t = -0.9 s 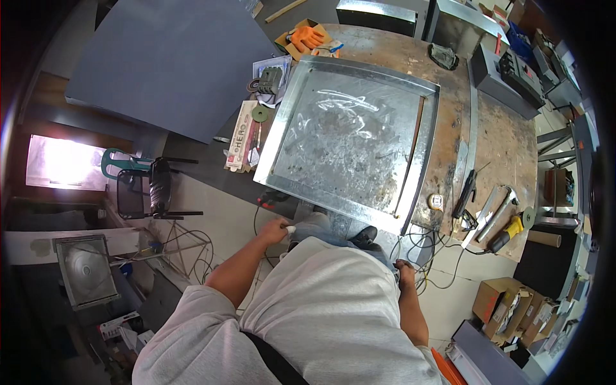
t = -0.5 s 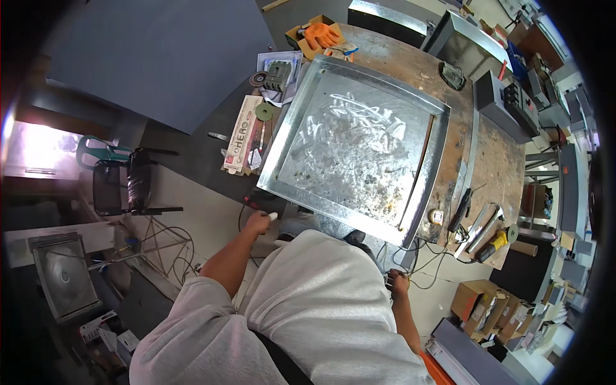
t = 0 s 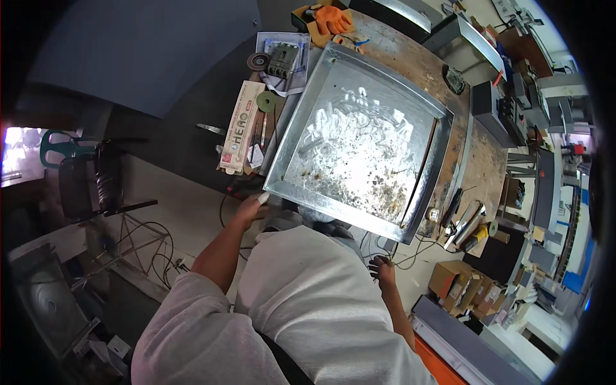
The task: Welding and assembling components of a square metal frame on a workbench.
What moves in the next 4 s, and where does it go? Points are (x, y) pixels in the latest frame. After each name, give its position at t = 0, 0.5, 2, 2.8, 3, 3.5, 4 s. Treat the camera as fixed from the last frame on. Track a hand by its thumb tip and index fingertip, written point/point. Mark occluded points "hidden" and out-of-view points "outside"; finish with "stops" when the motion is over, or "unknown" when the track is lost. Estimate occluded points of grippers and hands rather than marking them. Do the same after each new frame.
left hand: (267, 195)/(266, 196) (265, 186)/(263, 190) (247, 199)/(240, 197) (249, 185)/(247, 186) (252, 186)/(241, 186) (246, 201)/(241, 202) (282, 213)/(271, 214)
right hand: (377, 258)/(375, 257) (365, 253)/(363, 252) (353, 225)/(351, 226) (356, 223)/(352, 223) (361, 222)/(352, 228) (414, 234)/(412, 237) (421, 207)/(431, 204)

